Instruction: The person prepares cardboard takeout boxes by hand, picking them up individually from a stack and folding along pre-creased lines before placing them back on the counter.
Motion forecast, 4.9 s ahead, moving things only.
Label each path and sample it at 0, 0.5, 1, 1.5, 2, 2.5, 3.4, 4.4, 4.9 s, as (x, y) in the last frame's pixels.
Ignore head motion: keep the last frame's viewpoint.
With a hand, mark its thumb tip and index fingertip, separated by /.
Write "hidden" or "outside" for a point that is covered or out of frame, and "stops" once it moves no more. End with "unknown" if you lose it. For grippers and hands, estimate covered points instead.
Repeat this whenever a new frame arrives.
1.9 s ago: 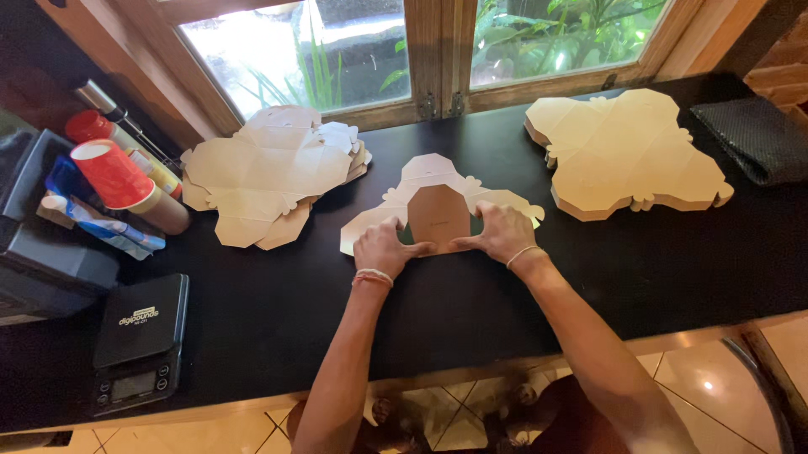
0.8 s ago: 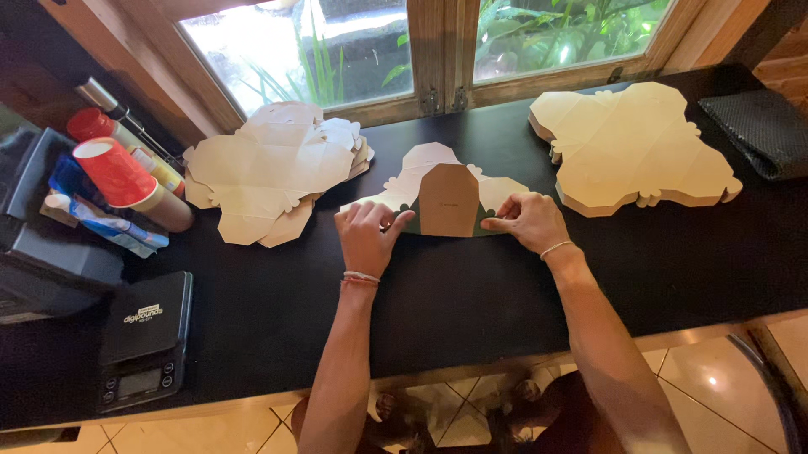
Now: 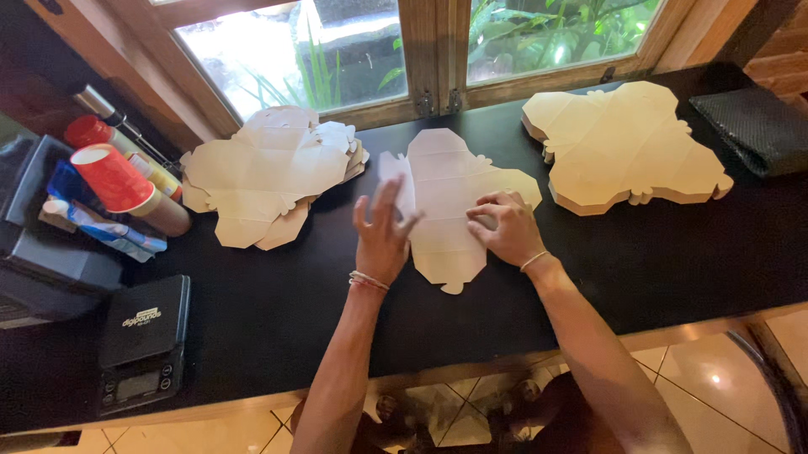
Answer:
flat cardboard takeout box blank: (446, 202) (435, 198) (433, 202) (433, 214) (435, 209) (430, 206) (437, 202) (437, 208) (434, 211)
left hand: (400, 222)/(420, 200) (400, 238)/(397, 230) (410, 241)/(402, 238) (426, 242)/(392, 233) (414, 228)/(389, 224) (399, 235)/(363, 223) (399, 224)/(415, 193) (417, 239)/(408, 239) (426, 239)/(392, 237)
right hand: (470, 224)/(470, 214) (484, 234)/(466, 217) (467, 229)/(482, 230) (448, 236)/(476, 217) (475, 240)/(483, 216) (470, 221)/(490, 213) (467, 240)/(464, 223) (465, 230)/(480, 234) (472, 231)/(484, 222)

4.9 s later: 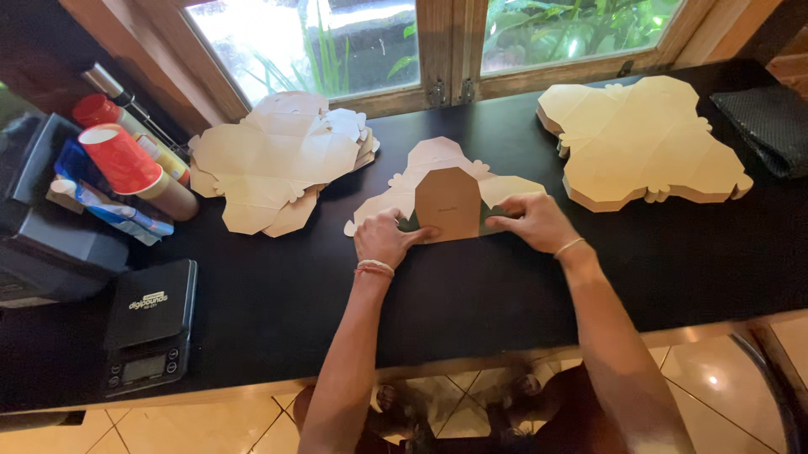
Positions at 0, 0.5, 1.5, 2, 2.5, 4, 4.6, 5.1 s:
flat cardboard takeout box blank: (446, 202) (446, 199) (434, 185) (448, 187) (443, 198) (449, 178) (444, 189) (447, 194)
left hand: (437, 230)/(402, 227) (419, 217)/(392, 219) (403, 229)/(409, 218) (409, 233)/(420, 222) (437, 228)/(405, 213) (408, 217)/(411, 208) (411, 234)/(411, 225) (427, 227)/(410, 212)
right hand: (483, 224)/(495, 215) (491, 223)/(502, 215) (506, 218)/(485, 204) (488, 226)/(485, 218) (464, 223)/(501, 216) (479, 233)/(473, 222) (482, 229)/(476, 216) (473, 219)/(487, 223)

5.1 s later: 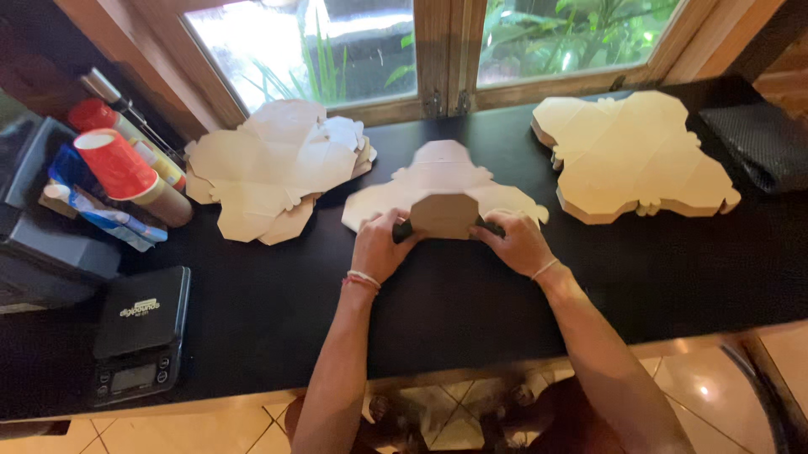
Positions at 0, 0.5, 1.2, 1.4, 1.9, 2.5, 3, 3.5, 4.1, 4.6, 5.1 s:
flat cardboard takeout box blank: (444, 201) (446, 190) (434, 166) (441, 169) (439, 170) (302, 165) (277, 153) stops
flat cardboard takeout box blank: (630, 151) (630, 151) (630, 151) (630, 151) (630, 151) (630, 151) (630, 151) (630, 151) (638, 145) (643, 143) (454, 186)
left hand: (425, 233)/(408, 218) (394, 196)/(350, 197) (389, 211)/(373, 187) (394, 216)/(381, 192) (418, 219)/(407, 204) (320, 187)/(288, 197) (288, 197)/(243, 209) (340, 215)/(316, 197) (346, 220)/(318, 203) (346, 216)/(313, 197) (410, 227)/(398, 184)
right hand: (471, 226)/(484, 230) (470, 239)/(470, 233) (495, 194)/(562, 157) (502, 200)/(554, 160) (494, 203)/(546, 156) (561, 193)/(592, 178) (562, 193)/(588, 183) (563, 191)/(587, 182) (596, 174)/(596, 185) (603, 177)/(612, 176) (469, 226)/(470, 228)

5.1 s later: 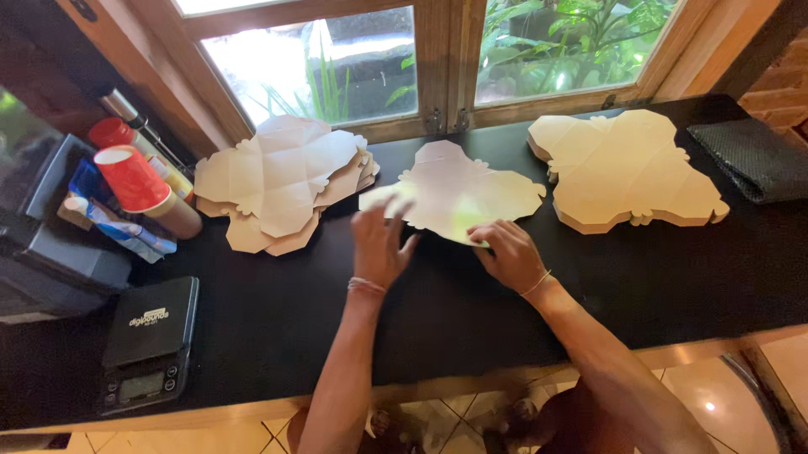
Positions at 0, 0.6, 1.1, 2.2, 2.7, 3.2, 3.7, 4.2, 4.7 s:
flat cardboard takeout box blank: (454, 197) (436, 211) (440, 217) (442, 219) (441, 218) (446, 211) (436, 212) (447, 203) (465, 217)
left hand: (413, 239)/(401, 198) (403, 256)/(412, 244) (432, 245)/(408, 249) (434, 248)/(417, 250) (441, 250)/(407, 242) (415, 228)/(397, 232) (412, 242)/(395, 242) (407, 243)/(371, 214) (412, 243)/(409, 190)
right hand: (469, 237)/(470, 238) (478, 250)/(471, 232) (468, 237)/(490, 242) (457, 244)/(482, 242) (452, 253)/(480, 240) (479, 243)/(497, 224) (477, 236)/(499, 227) (477, 236)/(493, 232) (470, 243)/(467, 225)

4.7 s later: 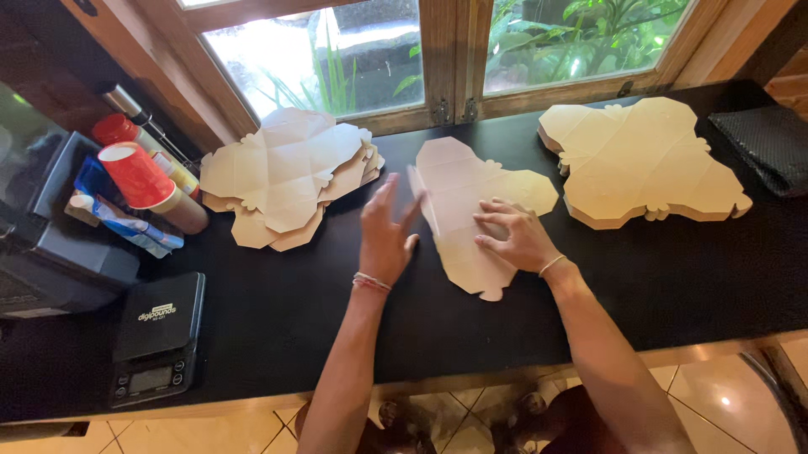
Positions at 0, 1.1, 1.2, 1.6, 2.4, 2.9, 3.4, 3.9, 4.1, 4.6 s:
flat cardboard takeout box blank: (470, 212) (443, 203) (443, 204) (444, 212) (442, 212) (438, 213) (434, 208) (451, 209) (436, 203) (445, 208)
left hand: (416, 238)/(413, 184) (405, 243)/(412, 231) (407, 244)/(412, 231) (431, 237)/(409, 242) (432, 238)/(396, 234) (407, 242)/(387, 236) (409, 239)/(376, 184) (413, 243)/(421, 243) (394, 238)/(395, 234) (409, 250)/(423, 240)
right hand: (476, 237)/(474, 219) (489, 238)/(476, 224) (491, 237)/(479, 224) (468, 228)/(495, 237) (487, 238)/(491, 216) (488, 240)/(502, 233) (471, 238)/(466, 232) (490, 233)/(486, 220) (488, 249)/(470, 222) (489, 246)/(478, 236)

